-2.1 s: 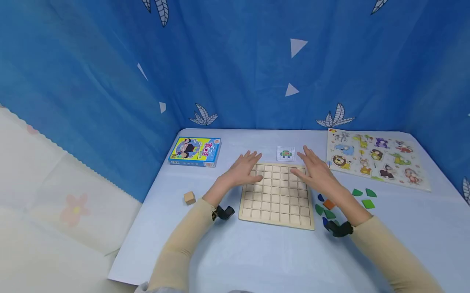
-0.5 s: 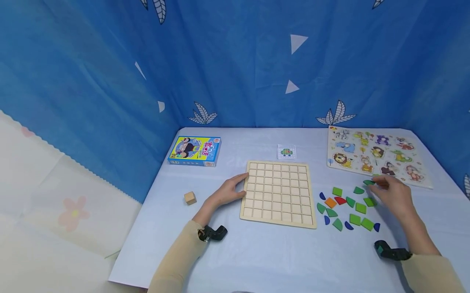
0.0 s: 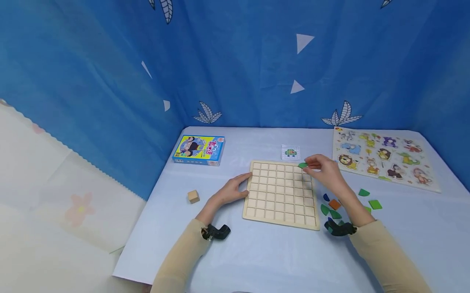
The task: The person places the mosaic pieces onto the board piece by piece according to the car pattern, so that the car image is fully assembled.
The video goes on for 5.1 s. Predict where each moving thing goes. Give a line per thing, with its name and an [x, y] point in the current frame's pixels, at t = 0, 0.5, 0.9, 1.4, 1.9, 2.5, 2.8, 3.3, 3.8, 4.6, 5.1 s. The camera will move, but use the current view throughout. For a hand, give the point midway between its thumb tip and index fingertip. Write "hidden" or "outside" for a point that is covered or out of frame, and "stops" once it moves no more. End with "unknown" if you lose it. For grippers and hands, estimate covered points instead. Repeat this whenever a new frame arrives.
dark green quarter-circle piece: [303, 165] [274, 176] [271, 181] stops
light green square piece: [341, 193] [341, 193] [341, 193] [341, 193] [341, 193] [341, 193] [342, 193] [341, 192] [339, 191] [281, 178] [280, 181]
right hand: [306, 165] [275, 176] [272, 181] [287, 174] [343, 186] [346, 194] [347, 194] [344, 193] [341, 193] [282, 179] [280, 182]

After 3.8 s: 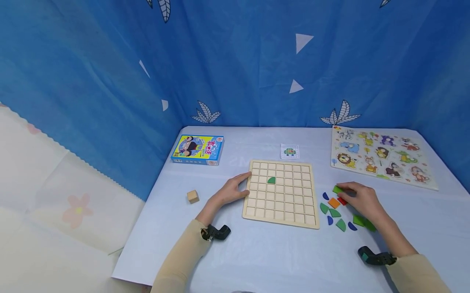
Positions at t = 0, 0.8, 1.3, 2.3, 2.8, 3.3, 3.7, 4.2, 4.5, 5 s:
light green square piece: [338, 190] [280, 178] stops
dark green quarter-circle piece: [362, 191] [362, 191] [362, 191] [362, 191] [358, 190] [354, 189] [355, 189] [353, 187] [352, 188] [300, 175]
right hand: [341, 191] [281, 178] [279, 182] [369, 193] [360, 191] [353, 190] [356, 188] [351, 187] [350, 189] [299, 175]

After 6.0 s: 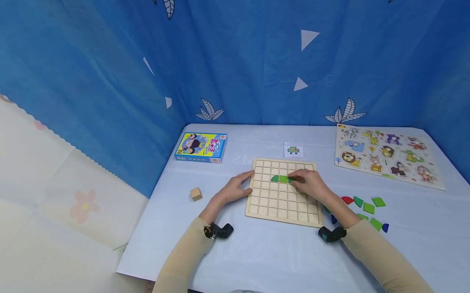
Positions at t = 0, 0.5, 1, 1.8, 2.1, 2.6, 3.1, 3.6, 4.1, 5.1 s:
dark green quarter-circle piece: [358, 201] [358, 201] [358, 201] [357, 198] [357, 195] [355, 194] [290, 174] [265, 184] stops
right hand: [290, 180] [337, 174] [369, 196] [360, 201] [359, 196] [359, 193] [292, 174] [264, 184] [265, 185] [386, 202]

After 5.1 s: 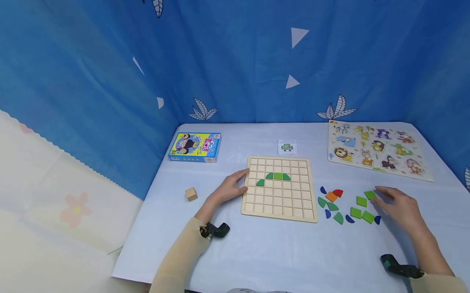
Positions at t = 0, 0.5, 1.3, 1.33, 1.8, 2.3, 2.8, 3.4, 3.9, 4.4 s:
light green square piece: [370, 195] [370, 196] [335, 174] [329, 173] [273, 178] [269, 183] stops
right hand: [378, 196] [375, 197] [336, 174] [330, 174] [272, 179] [267, 184] [270, 182] [338, 195] [332, 197] [329, 195]

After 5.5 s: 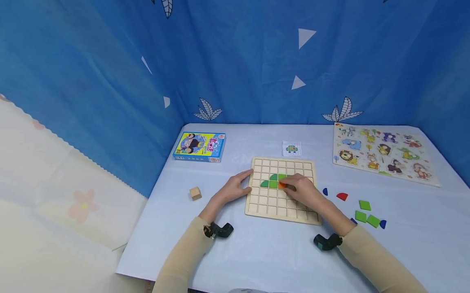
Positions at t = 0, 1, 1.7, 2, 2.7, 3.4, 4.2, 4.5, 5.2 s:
red quarter-circle piece: [342, 196] [342, 196] [342, 195] [342, 195] [338, 187] [292, 184] stops
right hand: [282, 187] [284, 185] [332, 188] [342, 197] [336, 190] [290, 185] [312, 189] [326, 202] [331, 196]

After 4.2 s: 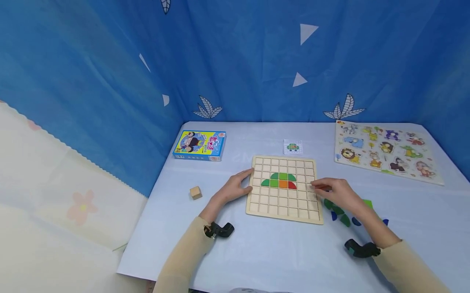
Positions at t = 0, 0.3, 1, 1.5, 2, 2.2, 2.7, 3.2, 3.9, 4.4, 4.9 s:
dark green quarter-circle piece: [328, 203] [328, 203] [331, 195] [329, 195] [307, 187] [302, 186] stops
dark green quarter-circle piece: [337, 210] [337, 210] [337, 210] [337, 210] [337, 210] [337, 210] [337, 210] [337, 210] [337, 210] [334, 208] [332, 200]
right hand: [314, 188] [328, 202] [333, 195] [331, 196] [307, 187] [301, 187] [300, 187] [333, 180] [343, 213] [338, 210] [334, 201]

